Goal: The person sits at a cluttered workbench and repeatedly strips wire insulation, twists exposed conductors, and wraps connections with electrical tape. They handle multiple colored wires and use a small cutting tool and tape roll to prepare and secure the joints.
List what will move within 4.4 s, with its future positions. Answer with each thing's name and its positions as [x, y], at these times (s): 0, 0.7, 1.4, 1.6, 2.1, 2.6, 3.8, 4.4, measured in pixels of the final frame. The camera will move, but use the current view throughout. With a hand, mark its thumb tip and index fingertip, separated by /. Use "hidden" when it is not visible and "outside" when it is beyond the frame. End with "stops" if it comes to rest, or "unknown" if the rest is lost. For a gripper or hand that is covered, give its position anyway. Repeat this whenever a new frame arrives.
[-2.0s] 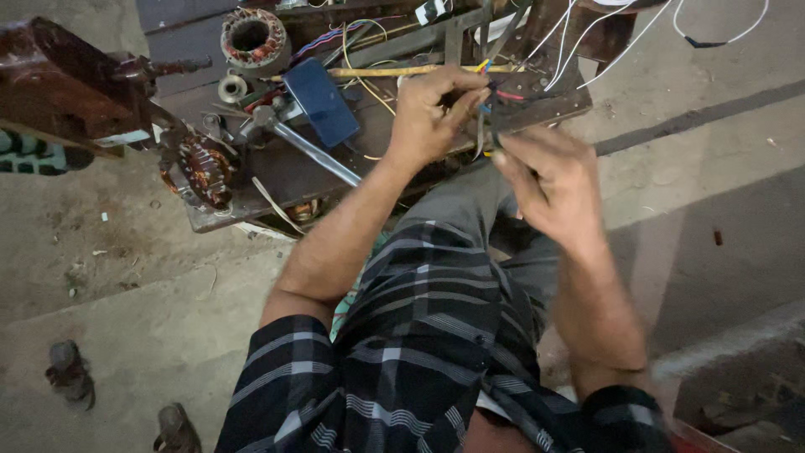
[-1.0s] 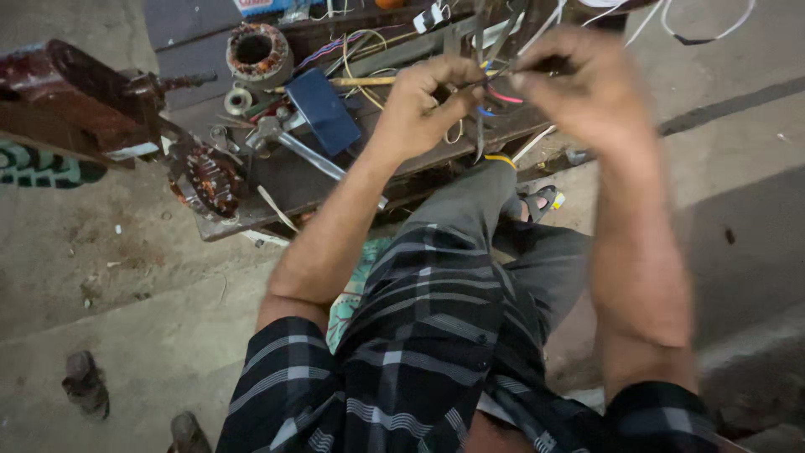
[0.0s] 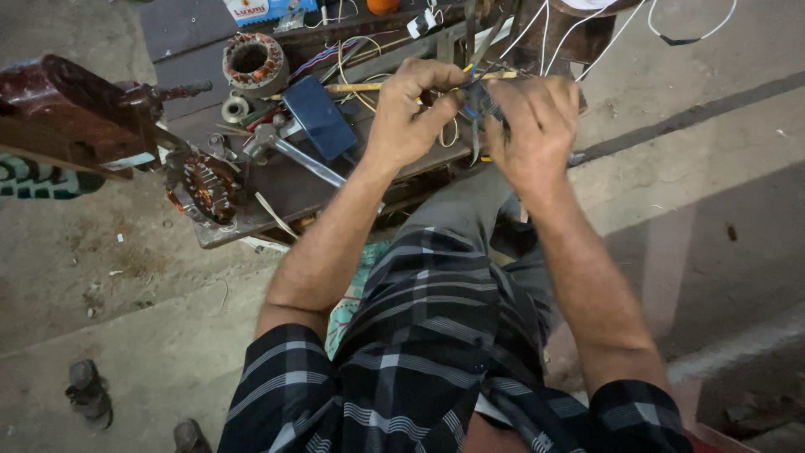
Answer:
black electrical tape strip: [483, 101] [468, 75] [477, 79] [473, 96] [472, 67] hidden [470, 61] [470, 107]
left hand: [454, 100]/[459, 82] [461, 106]/[457, 94] [465, 100]/[470, 86] [457, 94]/[465, 86] [455, 94]/[455, 79] [460, 99]/[463, 77] [464, 96]/[465, 66] [453, 91]/[461, 84]
right hand: [494, 107]/[494, 85] [474, 58]/[475, 34] [486, 45]/[473, 12] [493, 96]/[485, 45] [499, 66]/[491, 50] [481, 56]/[470, 22] [482, 36]/[483, 33] [485, 103]/[475, 77]

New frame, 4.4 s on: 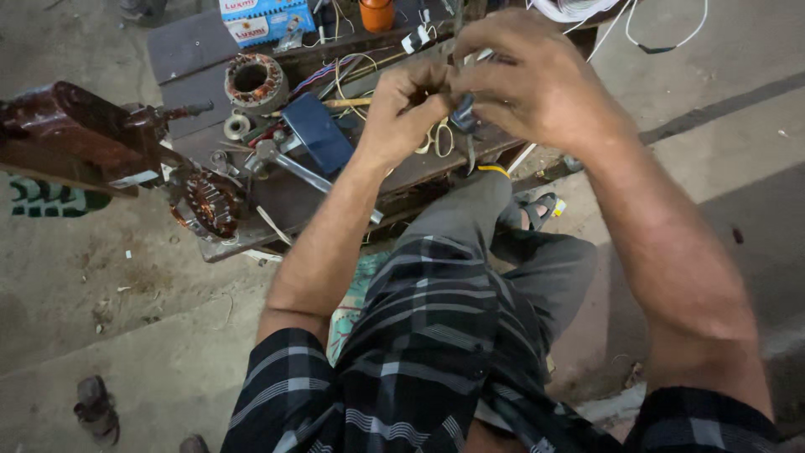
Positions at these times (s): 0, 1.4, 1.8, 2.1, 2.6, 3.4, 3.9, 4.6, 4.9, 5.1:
black electrical tape strip: [462, 113] [457, 97] [467, 88] [459, 84] [459, 78] [460, 69] [463, 78] [460, 72] [458, 69] [458, 62]
left hand: [447, 99]/[454, 92] [455, 108]/[455, 93] [452, 97]/[453, 95] [454, 96]/[459, 81] [453, 99]/[448, 69] [454, 95]/[450, 81] [455, 85]/[461, 77] [444, 86]/[454, 81] [451, 85]/[455, 75] [449, 91]/[446, 70]
right hand: [476, 109]/[466, 85] [458, 21]/[462, 9] [481, 81]/[451, 52] [488, 106]/[470, 90] [457, 48]/[454, 37] [462, 48]/[464, 32] [482, 79]/[460, 48] [469, 99]/[462, 77] [476, 63]/[475, 50] [458, 47]/[472, 39]

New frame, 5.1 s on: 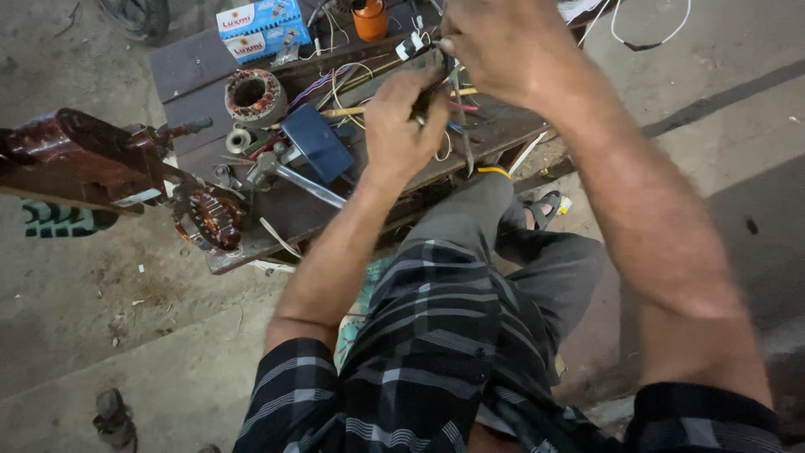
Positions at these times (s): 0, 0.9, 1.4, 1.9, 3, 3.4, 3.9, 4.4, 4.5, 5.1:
bundle of colored wires: [454, 91] [455, 89] [456, 90] [453, 89] [457, 89] [449, 86] [435, 86] [440, 80] [444, 80] [447, 79]
left hand: [441, 95]/[437, 74] [446, 85]/[446, 77] [442, 85]/[444, 67] [441, 77]/[446, 68] [440, 88]/[455, 76] [438, 86]/[448, 76] [433, 92]/[424, 79] [439, 79]/[425, 63] [445, 81]/[424, 62] [441, 85]/[431, 79]
right hand: [448, 50]/[461, 42] [463, 58]/[457, 45] [459, 52]/[442, 33] [466, 65]/[461, 50] [471, 79]/[459, 49] [472, 62]/[463, 50] [424, 52]/[419, 42] [448, 62]/[445, 48] [449, 64]/[446, 49] [454, 54]/[450, 40]

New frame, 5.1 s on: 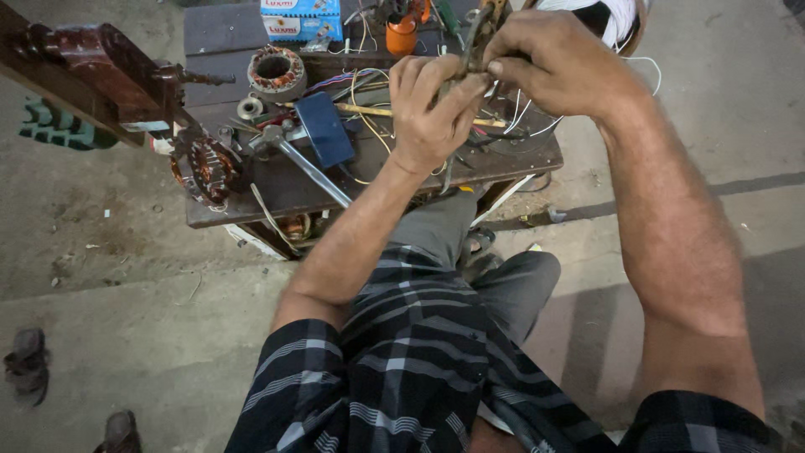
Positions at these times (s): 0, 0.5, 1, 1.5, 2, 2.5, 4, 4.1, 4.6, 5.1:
bundle of colored wires: [485, 88] [480, 98] [467, 97] [472, 94] [483, 92] [468, 95] [466, 94] [469, 95] [472, 100] [484, 93]
left hand: [479, 91]/[476, 79] [473, 120]/[468, 112] [462, 74]/[462, 78] [467, 99]/[458, 70] [481, 110]/[479, 100] [458, 60]/[456, 62] [466, 72]/[460, 76] [468, 76]/[467, 80] [467, 110]/[468, 66] [477, 102]/[483, 90]
right hand: [495, 69]/[494, 58] [486, 67]/[499, 58] [498, 95]/[480, 75] [494, 92]/[487, 77] [495, 80]/[493, 67] [488, 101]/[485, 70] [493, 101]/[491, 81] [492, 103]/[484, 79] [495, 99]/[490, 83] [502, 80]/[494, 75]

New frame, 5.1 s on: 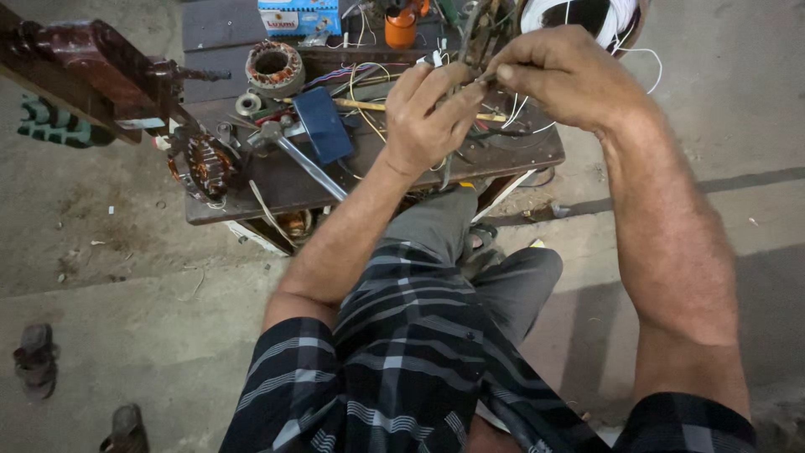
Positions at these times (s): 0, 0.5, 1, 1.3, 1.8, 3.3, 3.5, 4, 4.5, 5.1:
yellow tape roll: hidden hidden hidden hidden [409, 124] [487, 206] [480, 205] [467, 214] [465, 198] [423, 237]
bundle of colored wires: [481, 88] [477, 90] [467, 101] [454, 100] [464, 121] stops
left hand: [474, 98]/[479, 86] [471, 85]/[462, 80] [462, 108]/[468, 97] [447, 101]/[451, 74] [398, 154]/[396, 139] [479, 220]/[483, 191] [474, 214]/[478, 192] [461, 204]/[459, 192] [445, 196]/[455, 201] [427, 232]/[434, 229]
right hand: [499, 75]/[491, 71] [497, 77]/[489, 65] [511, 86]/[506, 74] [547, 96]/[538, 72] [477, 217]/[476, 204] [494, 203]/[485, 181] [493, 205]/[483, 179] [479, 209]/[469, 186] [485, 195]/[472, 173] [461, 198]/[452, 183]

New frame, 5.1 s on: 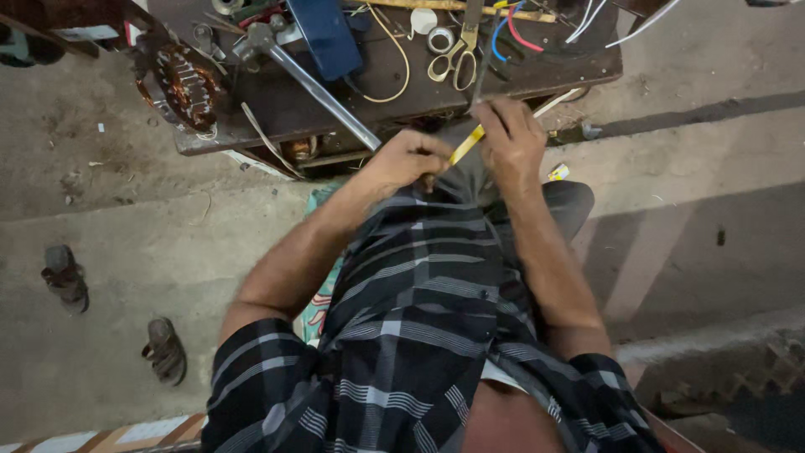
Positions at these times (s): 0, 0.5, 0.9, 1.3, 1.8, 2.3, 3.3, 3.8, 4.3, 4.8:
brass-handled scissors: [468, 34] [468, 34] [458, 49] [460, 53] [444, 84] [465, 155] [436, 131] [515, 121] [486, 39] [510, 36]
yellow tape roll: [440, 169] [399, 100] [387, 82] [388, 75] [380, 73] [368, 53] [382, 65] [431, 82] [414, 94] [411, 69]
left hand: [444, 164]/[453, 160] [402, 89]/[407, 96] [386, 70]/[394, 67] [387, 64]/[397, 66] [380, 60]/[394, 57] [369, 45]/[383, 38] [382, 59]/[392, 52] [434, 91]/[429, 83] [418, 101]/[412, 99] [407, 57]/[410, 64]
right hand: [488, 124]/[478, 106] [450, 109]/[445, 72] [416, 113]/[425, 90] [432, 112]/[447, 91] [439, 125]/[456, 95] [486, 188]/[459, 198] [449, 169]/[441, 184] [502, 150]/[500, 158] [479, 66]/[487, 44] [445, 148]/[449, 135]

